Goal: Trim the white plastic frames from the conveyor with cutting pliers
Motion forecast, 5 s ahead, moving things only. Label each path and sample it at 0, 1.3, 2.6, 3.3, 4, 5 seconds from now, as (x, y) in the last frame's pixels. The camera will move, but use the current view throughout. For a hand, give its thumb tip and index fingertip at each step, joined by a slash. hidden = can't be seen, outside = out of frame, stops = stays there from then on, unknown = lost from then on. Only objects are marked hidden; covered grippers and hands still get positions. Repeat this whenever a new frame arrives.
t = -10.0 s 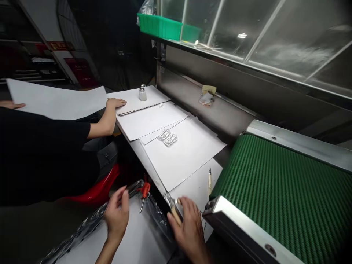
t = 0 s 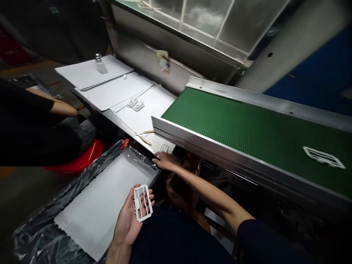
cutting pliers with tan handles: (144, 136) (160, 172) (203, 187) (194, 202) (195, 223) (208, 206)
white plastic frame: (143, 202) (142, 188) (175, 194) (178, 209) (180, 234) (181, 224)
left hand: (138, 191)/(141, 186) (136, 178)/(146, 175) (165, 204)/(163, 200) (175, 207)/(174, 212) (177, 220)/(173, 228) (184, 214)/(186, 207)
right hand: (153, 160)/(154, 156) (159, 180)/(160, 180) (187, 188)/(192, 186) (182, 209)/(183, 207) (206, 230)/(195, 213) (206, 218)/(206, 209)

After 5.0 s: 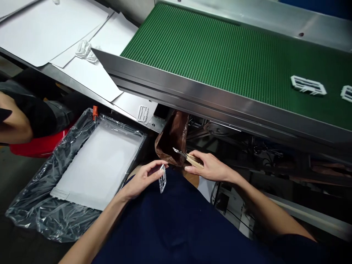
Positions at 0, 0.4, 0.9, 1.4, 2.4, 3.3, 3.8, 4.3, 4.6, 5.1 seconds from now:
cutting pliers with tan handles: (189, 158) (185, 160) (186, 162) (188, 158) (191, 140) (198, 138) outside (341, 57) (285, 137) (224, 161)
white plastic frame: (162, 178) (160, 172) (161, 174) (161, 175) (165, 170) (172, 163) (175, 160) (173, 157) (192, 159) (184, 163)
white plastic frame: (309, 85) (309, 85) (309, 85) (309, 85) (309, 85) (309, 85) (309, 85) (327, 65) (261, 131) (214, 156)
left hand: (164, 170)/(168, 163) (160, 152)/(173, 157) (162, 155)/(174, 161) (162, 156)/(176, 159) (167, 152)/(181, 156) (177, 147)/(190, 154) (182, 148)/(185, 148) (183, 146)/(179, 150) (211, 145)/(208, 147) (202, 154)/(200, 153)
right hand: (187, 169)/(188, 161) (188, 166)/(186, 155) (190, 167)/(188, 159) (188, 164)/(190, 159) (191, 147)/(190, 143) (197, 143)/(197, 141) outside (324, 82)/(336, 68) (273, 149)/(286, 127) (219, 170)/(225, 156)

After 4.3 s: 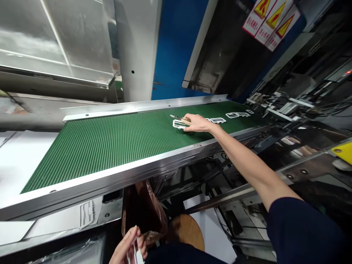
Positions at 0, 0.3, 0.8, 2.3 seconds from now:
cutting pliers with tan handles: (182, 120) (180, 180) (175, 213) (193, 200)
white plastic frame: (135, 254) (142, 249) (142, 257) (155, 233)
white plastic frame: (180, 125) (168, 185) (166, 216) (174, 223)
left hand: (139, 228)/(140, 235) (150, 218)/(155, 215) (154, 227)/(155, 224) (171, 211)/(169, 203)
right hand: (186, 131)/(185, 123) (182, 191)/(177, 176) (177, 226)/(172, 210) (181, 211)/(185, 205)

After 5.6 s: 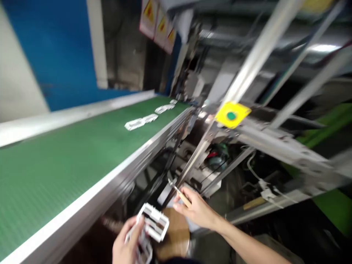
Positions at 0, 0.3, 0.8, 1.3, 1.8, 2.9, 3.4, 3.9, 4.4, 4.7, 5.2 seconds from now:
cutting pliers with tan handles: (180, 193) (162, 215) (150, 234) (143, 240) (158, 256) (162, 258) (160, 242) (150, 251) (146, 257) (151, 256) (153, 255)
white plastic frame: (141, 248) outside outside outside outside outside outside outside outside outside outside
white plastic frame: (153, 222) (144, 256) outside outside outside outside outside outside outside outside outside
left hand: (147, 213)/(147, 213) (131, 254)/(134, 256) outside outside outside outside outside outside outside outside outside
right hand: (175, 206)/(177, 203) (152, 237)/(156, 231) (143, 261)/(147, 250) outside/(143, 256) outside/(153, 262) (173, 237)/(165, 240) (167, 241)/(168, 234) outside outside/(143, 262) (156, 256)/(150, 248) (159, 248)/(155, 247)

